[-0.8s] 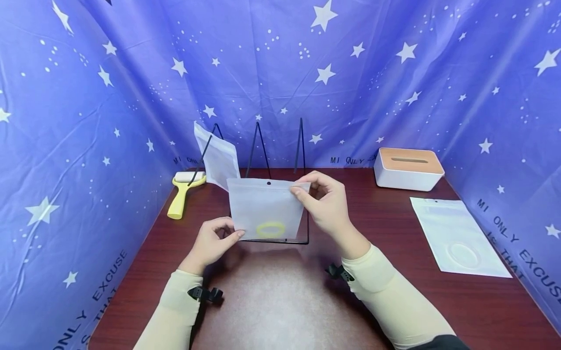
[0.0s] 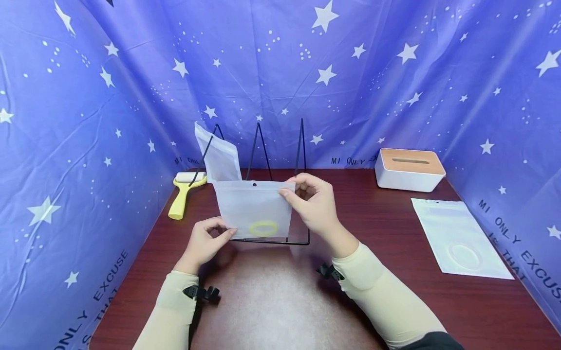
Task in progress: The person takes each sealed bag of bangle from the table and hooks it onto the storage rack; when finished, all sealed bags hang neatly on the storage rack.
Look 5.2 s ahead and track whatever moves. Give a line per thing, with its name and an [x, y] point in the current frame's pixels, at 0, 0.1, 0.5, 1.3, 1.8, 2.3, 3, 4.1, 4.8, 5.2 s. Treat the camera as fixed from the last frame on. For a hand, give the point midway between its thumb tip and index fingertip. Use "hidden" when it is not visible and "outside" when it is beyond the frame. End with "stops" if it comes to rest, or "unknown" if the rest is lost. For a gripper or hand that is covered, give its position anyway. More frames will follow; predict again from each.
sealed bag with yellow bangle: [255, 209] [253, 209] [250, 210] [248, 209] [249, 204] [252, 198] [252, 183] [255, 170] [256, 164] [256, 163]
left hand: [236, 232] [235, 232] [232, 232] [229, 230] [228, 226] [227, 215] [229, 200] [232, 186] [234, 180] [233, 179]
right hand: [288, 189] [286, 188] [280, 187] [279, 186] [283, 182] [283, 173] [284, 160] [284, 146] [283, 141] [284, 141]

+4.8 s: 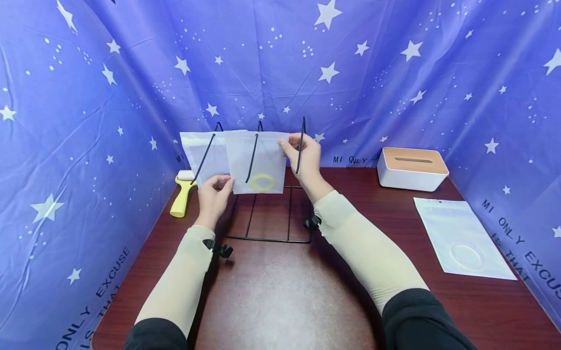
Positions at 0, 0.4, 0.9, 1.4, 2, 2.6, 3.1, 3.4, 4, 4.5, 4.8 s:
left hand: [235, 178] [235, 177] [235, 177] [234, 181] [231, 193] [231, 210] [234, 221] [232, 224] [234, 227] stops
right hand: [285, 140] [286, 139] [286, 139] [293, 145] [319, 157] [344, 169] [364, 173] [381, 169] [417, 166] [440, 173] [446, 181]

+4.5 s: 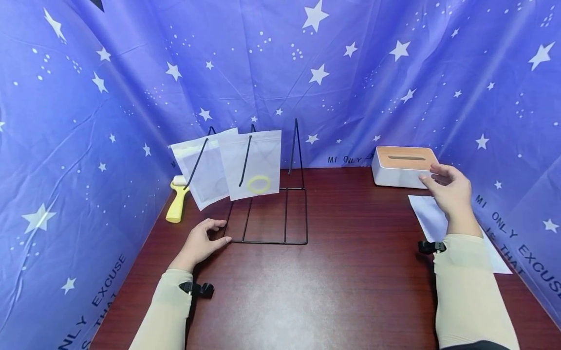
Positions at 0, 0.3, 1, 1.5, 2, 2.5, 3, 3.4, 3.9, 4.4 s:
sealed bag with pale white bangle: [441, 227] [441, 227] [441, 227] [441, 227] [453, 233] [450, 232] [440, 233] [430, 235] [420, 239] [419, 241]
right hand: [432, 170] [439, 178] [438, 192] [444, 202] [442, 219] [438, 230] [428, 232] [419, 233] [411, 238] [420, 212]

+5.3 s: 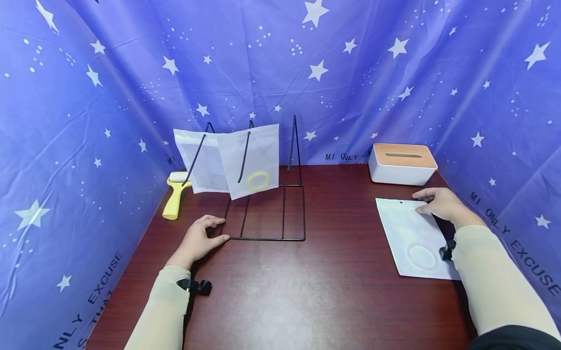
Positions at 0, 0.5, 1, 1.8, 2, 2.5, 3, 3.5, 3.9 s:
sealed bag with pale white bangle: [414, 237] [414, 238] [414, 237] [398, 232] [396, 231] [377, 220] [364, 212] [356, 202] [346, 196]
right hand: [421, 205] [423, 206] [423, 204] [413, 194] [412, 193] [408, 187] [401, 185] [396, 180] [388, 175]

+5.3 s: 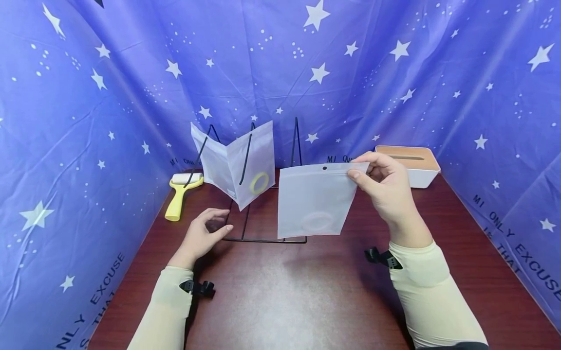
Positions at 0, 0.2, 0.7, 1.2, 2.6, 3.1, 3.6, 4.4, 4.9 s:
sealed bag with pale white bangle: [316, 200] [311, 199] [296, 197] [288, 199] [288, 202] [287, 197] [287, 191] [288, 177] [289, 170]
left hand: [233, 220] [239, 220] [260, 224] [262, 227] [263, 227] [261, 219] [262, 212] [262, 198] [262, 191]
right hand: [356, 168] [350, 168] [332, 168] [323, 170] [323, 173] [323, 169] [324, 168] [322, 153] [321, 146]

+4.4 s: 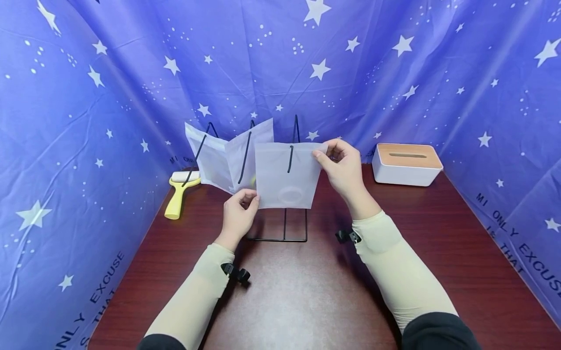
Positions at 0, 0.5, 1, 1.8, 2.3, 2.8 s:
sealed bag with pale white bangle: [288, 176] [289, 169] [289, 162] [291, 158] [292, 159] hidden
left hand: [262, 196] [262, 189] [265, 183] stops
right hand: [323, 152] [322, 144] [321, 136] stops

